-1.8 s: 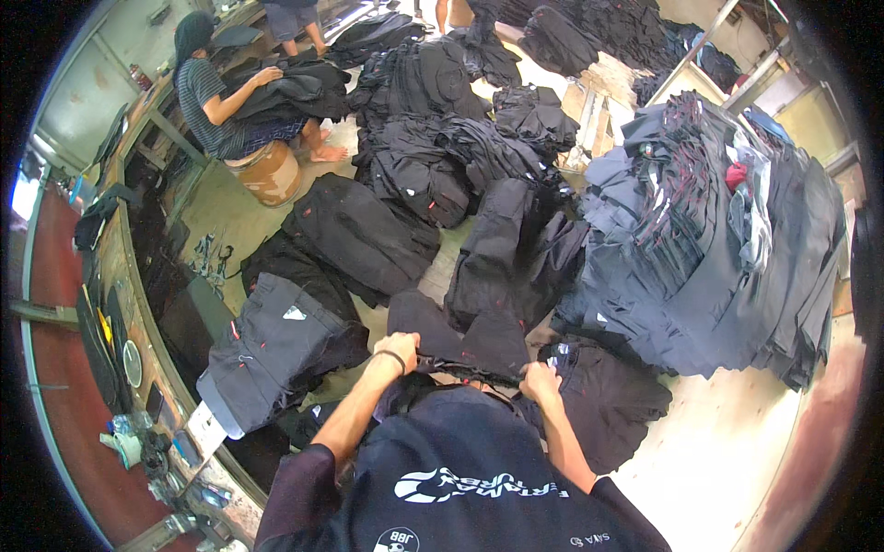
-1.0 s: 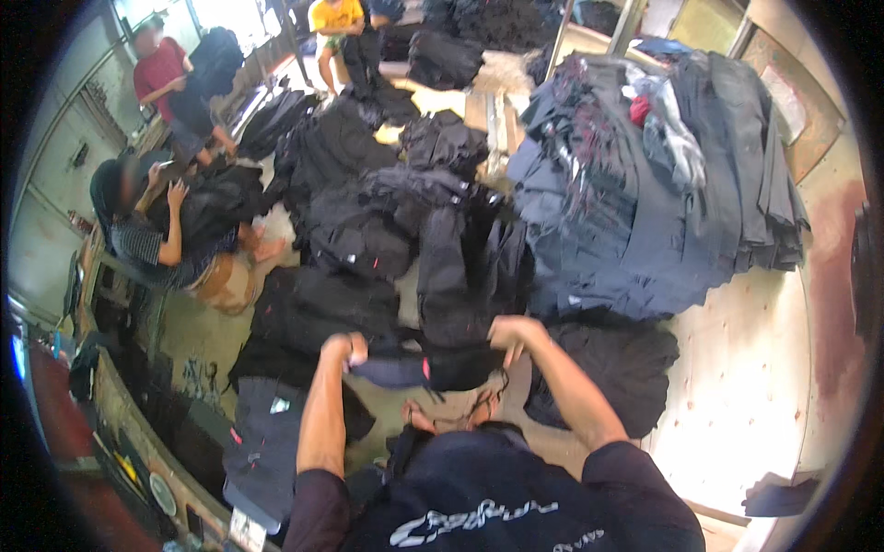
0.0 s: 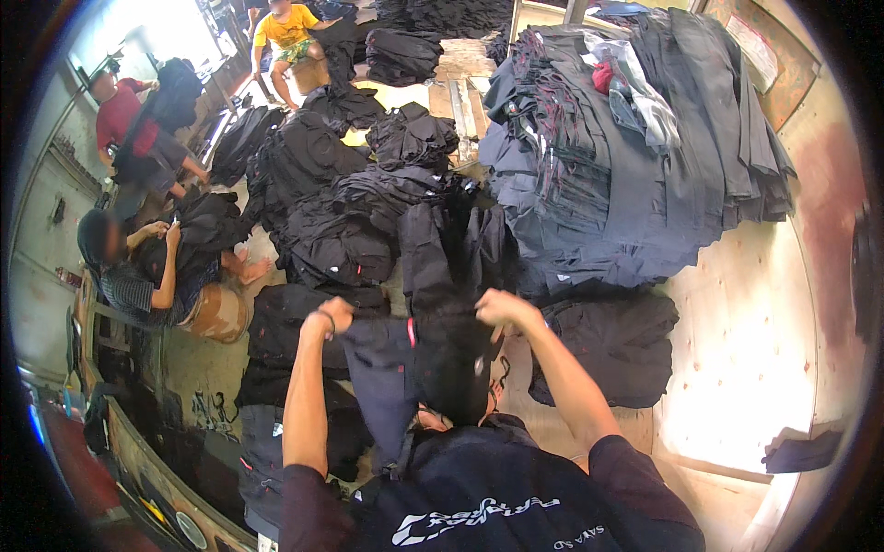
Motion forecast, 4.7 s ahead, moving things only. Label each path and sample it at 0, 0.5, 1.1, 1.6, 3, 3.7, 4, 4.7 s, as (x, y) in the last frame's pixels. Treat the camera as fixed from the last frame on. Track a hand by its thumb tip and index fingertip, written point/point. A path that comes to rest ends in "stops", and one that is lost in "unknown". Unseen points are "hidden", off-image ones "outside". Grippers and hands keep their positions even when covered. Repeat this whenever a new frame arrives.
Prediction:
black shorts with red tag: (414, 362) (449, 208) (459, 433) (411, 461) hidden hidden hidden hidden
black shorts with red tag: (264, 453) (264, 453) (264, 453) (271, 466) (430, 413) (409, 212) (425, 368) (423, 372)
left hand: (341, 319)/(350, 314) (367, 227)/(381, 213) (407, 425)/(400, 419) (251, 475)/(247, 492) (428, 444)/(416, 439) (307, 209)/(312, 178) (367, 346)/(371, 344) (379, 386)/(385, 380)
right hand: (484, 318)/(477, 314) (534, 231)/(529, 206) (516, 415)/(523, 413) (440, 343)/(441, 338) (501, 404)/(496, 388) (513, 130)/(487, 106) (498, 320)/(490, 323) (488, 350)/(476, 348)

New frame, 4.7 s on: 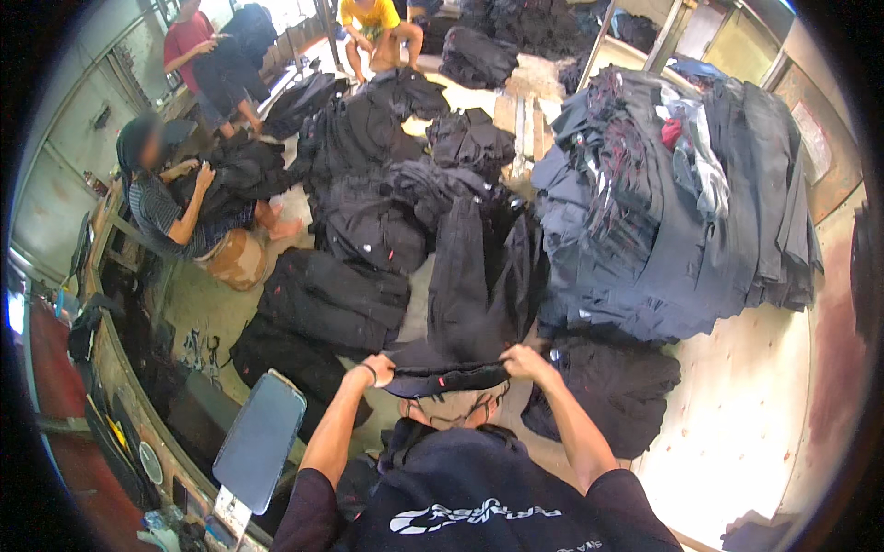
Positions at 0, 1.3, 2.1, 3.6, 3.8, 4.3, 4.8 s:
black shorts with red tag: (445, 370) (503, 275) hidden hidden hidden hidden hidden
black shorts with red tag: hidden hidden hidden (351, 482) (359, 450) (432, 412) (438, 419)
left hand: (390, 373)/(396, 369) (450, 191)/(449, 180) (433, 385)/(419, 372) (368, 490)/(360, 494) (388, 454)/(381, 453) (450, 428)/(434, 424) (387, 393)/(383, 365)
right hand: (505, 364)/(493, 360) (592, 222)/(590, 210) (505, 415)/(515, 398) (468, 410)/(472, 404) (419, 414)/(427, 399) (496, 389)/(500, 383) (512, 402)/(515, 396)

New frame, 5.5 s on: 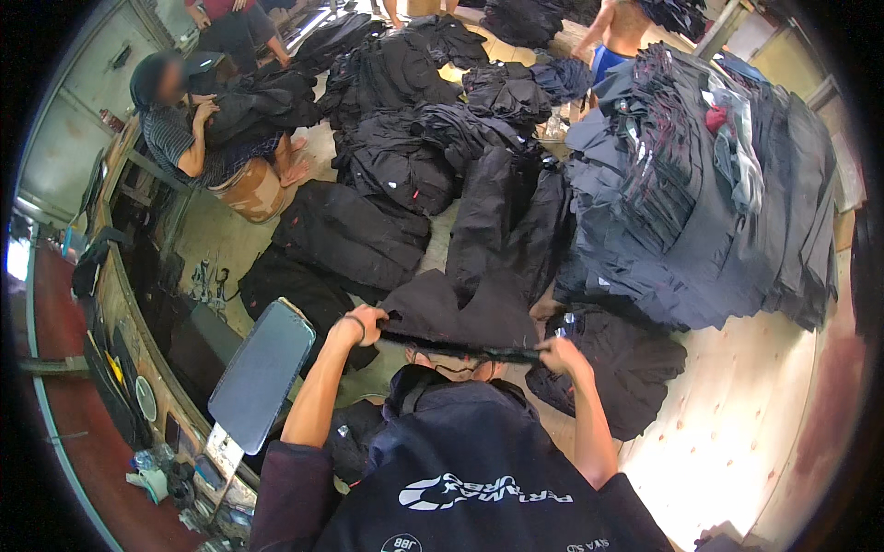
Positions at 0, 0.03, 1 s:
black shorts with red tag: (456, 317) (460, 318) (448, 278)
left hand: (373, 328)/(386, 314) (374, 319)/(387, 308) (375, 183)/(379, 185)
right hand: (546, 352)/(538, 345) (546, 340)/(537, 334) (578, 260)/(570, 250)

